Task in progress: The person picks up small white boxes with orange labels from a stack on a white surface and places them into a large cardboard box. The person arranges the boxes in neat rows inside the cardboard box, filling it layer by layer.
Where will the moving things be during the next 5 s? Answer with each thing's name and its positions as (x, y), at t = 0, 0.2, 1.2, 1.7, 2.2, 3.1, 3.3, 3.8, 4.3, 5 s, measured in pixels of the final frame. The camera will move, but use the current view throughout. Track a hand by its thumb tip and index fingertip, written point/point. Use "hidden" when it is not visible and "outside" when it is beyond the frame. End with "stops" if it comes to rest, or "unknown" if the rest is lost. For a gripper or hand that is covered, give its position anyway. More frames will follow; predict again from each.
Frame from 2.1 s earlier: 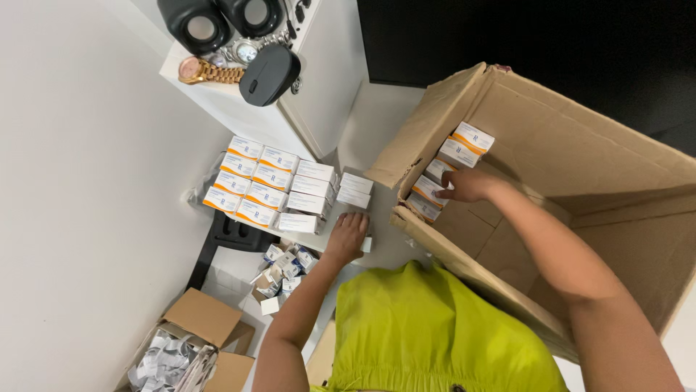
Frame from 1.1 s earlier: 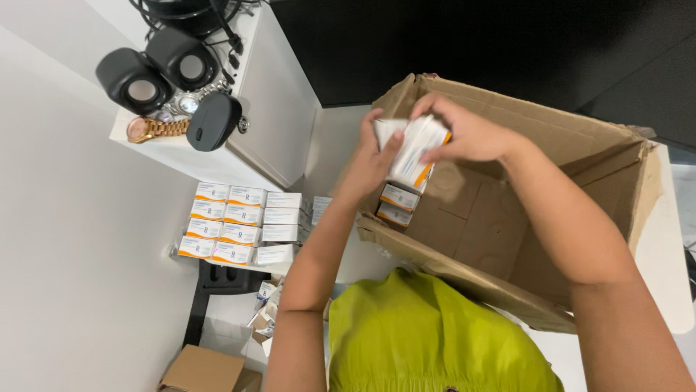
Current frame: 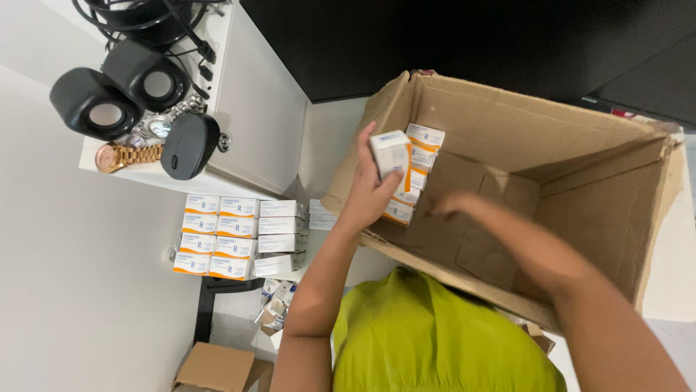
small white box with orange stripe: (391, 158) (415, 172) (392, 208) (392, 208) (392, 208) (392, 208) (392, 208) (392, 208) hidden hidden
small white box with orange stripe: (321, 207) (321, 207) (321, 207) (321, 207) (350, 188) (419, 142) (437, 159) hidden hidden hidden
small white box with orange stripe: (322, 222) (322, 222) (328, 219) (331, 218) (346, 201) (387, 158) (373, 146) (395, 161) (411, 181) (417, 188)
left hand: (399, 169)/(369, 122) (418, 182)/(373, 125) (319, 190)/(305, 175) (326, 228)/(322, 208) (346, 248)/(349, 213) (376, 149)/(373, 130) (357, 145)/(347, 124) (388, 156)/(370, 129) (422, 185)/(378, 132) (420, 175)/(390, 133)
right hand: (421, 210)/(425, 200) (434, 168)/(421, 153) (398, 230)/(397, 232) (408, 231)/(409, 213) (424, 213)/(422, 197) (411, 133)/(404, 121) (430, 148)/(432, 133) (414, 175)/(426, 162) (419, 172)/(400, 154) (415, 188)/(418, 188)

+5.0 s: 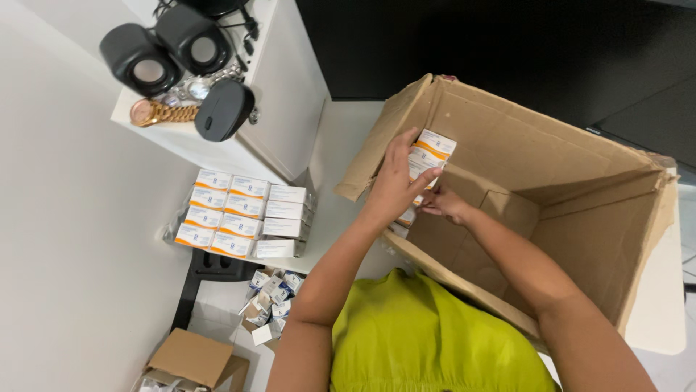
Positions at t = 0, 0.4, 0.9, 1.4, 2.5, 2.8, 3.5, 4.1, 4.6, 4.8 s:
small white box with orange stripe: (275, 248) (275, 248) (275, 248) (278, 253) (275, 267) (265, 268) (412, 137) (416, 146) stops
small white box with orange stripe: (282, 228) (282, 228) (282, 228) (277, 233) (273, 231) (262, 227) (438, 159) (430, 146) (436, 134) (436, 136)
left hand: (438, 171)/(414, 129) (331, 220)/(319, 198) (306, 255)/(270, 246) (301, 251)/(277, 243) (304, 264)/(274, 265) (296, 269)/(262, 272) (435, 162)/(409, 122) (435, 174)/(416, 133) (435, 176)/(416, 134) (436, 177)/(408, 127)
right hand: (422, 193)/(425, 195) (429, 140)/(442, 137) (296, 246)/(286, 226) (295, 244)/(292, 233) (287, 248)/(270, 218) (275, 238)/(268, 211) (449, 148)/(438, 148) (433, 168)/(439, 139) (450, 145)/(456, 126) (439, 156)/(454, 137)

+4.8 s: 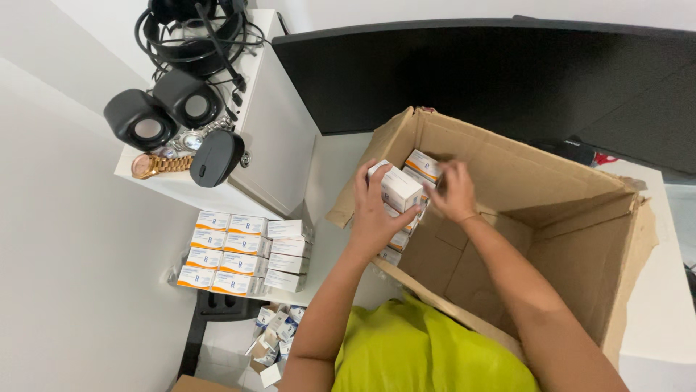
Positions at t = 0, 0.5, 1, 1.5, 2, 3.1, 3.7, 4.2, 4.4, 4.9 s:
small white box with orange stripe: (396, 185) (404, 199) (414, 180) (407, 183) stops
small white box with orange stripe: hidden hidden hidden hidden (278, 270) (382, 220) (381, 227) hidden hidden hidden
small white box with orange stripe: (282, 281) (282, 281) (282, 281) (282, 281) (282, 281) (271, 282) (278, 288) (339, 192) (372, 175) (396, 200)
left hand: (419, 210)/(390, 166) (421, 215)/(388, 160) (411, 199)/(365, 158) (377, 202)/(350, 172) (298, 290)/(267, 282) (292, 286)/(283, 272) (297, 293)/(290, 290) (362, 219)/(346, 204) (374, 215)/(348, 194) (358, 218)/(340, 198)
right hand: (427, 185)/(439, 167) (418, 207)/(403, 179) (420, 197)/(429, 181) (400, 217)/(400, 188) (309, 240)/(305, 230) (397, 211)/(394, 201) (380, 235)/(369, 224) (357, 224)/(358, 187) (378, 198)/(376, 158) (386, 228)/(390, 210)

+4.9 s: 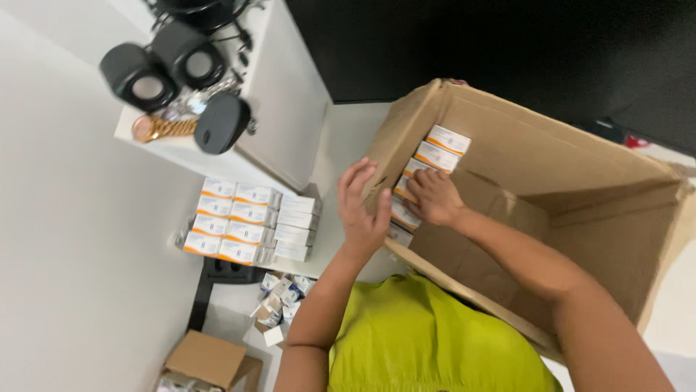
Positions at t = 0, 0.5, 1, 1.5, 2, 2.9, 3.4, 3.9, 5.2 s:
small white box with orange stripe: hidden hidden (305, 220) (308, 214) (428, 178) (415, 198) stops
small white box with orange stripe: hidden hidden hidden (303, 232) (350, 184) (394, 169) (443, 231) (404, 247) hidden
left hand: (385, 190)/(369, 168) (321, 239)/(299, 224) (325, 227)/(306, 216) (335, 225)/(292, 228) (399, 231)/(322, 185) (421, 239)/(384, 171) (381, 195)/(357, 145) (389, 193)/(375, 146) (317, 211)/(315, 190)
right hand: (406, 203)/(411, 185) (389, 175)/(395, 165) (355, 210)/(355, 199) (352, 227)/(349, 203) (443, 189)/(442, 164) (403, 172)/(394, 153) (448, 228)/(432, 216) (408, 247)/(405, 246) (354, 241)/(347, 224)

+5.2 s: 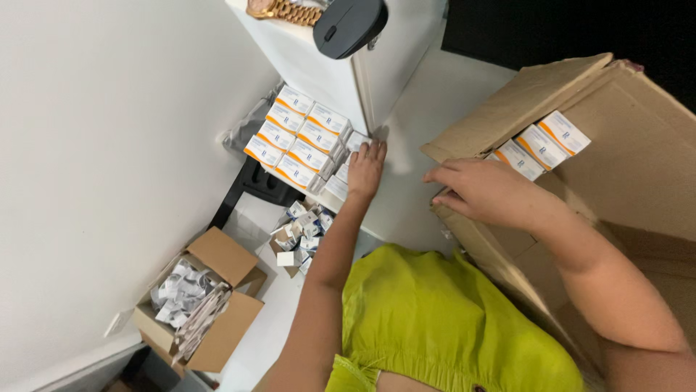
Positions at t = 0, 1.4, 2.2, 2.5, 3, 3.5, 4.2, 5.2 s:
small white box with orange stripe: (359, 143) (481, 228) hidden hidden hidden hidden hidden hidden
small white box with orange stripe: hidden (393, 171) (363, 182) (357, 184) (365, 187) (559, 120) (473, 208) (478, 197)
small white box with orange stripe: hidden (384, 183) (347, 192) (339, 194) (358, 198) (454, 135) (532, 137) (565, 118)
left hand: (376, 161)/(382, 139) (481, 190)/(504, 152) (375, 173)/(359, 153) (377, 212)/(356, 184) (378, 204)/(347, 180) (474, 160)/(430, 130) (536, 171)/(523, 105) (444, 160)/(415, 129)
right hand: (434, 202)/(429, 182) (495, 232)/(494, 232) (479, 193)/(489, 182) (404, 213)/(395, 196) (420, 200)/(417, 181) (549, 163)/(579, 126) (478, 239)/(461, 193) (551, 145)/(560, 117)

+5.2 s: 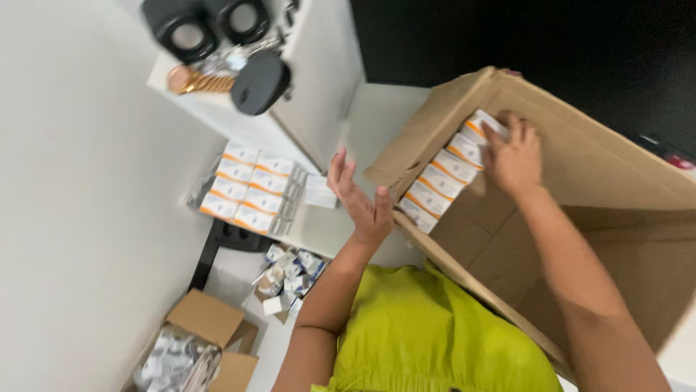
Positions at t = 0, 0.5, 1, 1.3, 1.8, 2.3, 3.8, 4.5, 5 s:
small white box with orange stripe: (486, 128) (500, 136) (500, 136) (500, 136) hidden hidden hidden hidden hidden
small white box with orange stripe: (320, 198) (320, 190) (334, 191) (380, 167) (479, 144) hidden hidden hidden hidden
small white box with orange stripe: (319, 183) (325, 181) (338, 180) (369, 190) (447, 163) (454, 164) hidden hidden hidden
small white box with orange stripe: (254, 219) (254, 219) (254, 219) (254, 219) (254, 219) (254, 219) (254, 219) (261, 231) (259, 237)
small white box with orange stripe: (262, 200) (262, 200) (262, 200) (262, 200) (262, 200) (262, 200) (262, 200) (281, 207) (287, 204)
left hand: (382, 187)/(349, 165) (352, 196)/(327, 176) (355, 191)/(330, 176) (405, 193)/(373, 186) (477, 182)/(441, 140) (488, 195)/(462, 151) (288, 220)/(244, 215) (291, 229)/(266, 224) (285, 236)/(261, 233)
right hand: (484, 152)/(484, 127) (452, 143)/(452, 137) (454, 141)/(455, 134) (412, 206)/(414, 160) (490, 165)/(494, 138) (457, 184)/(453, 147) (357, 215)/(345, 194) (299, 229)/(283, 212) (296, 220)/(292, 203)

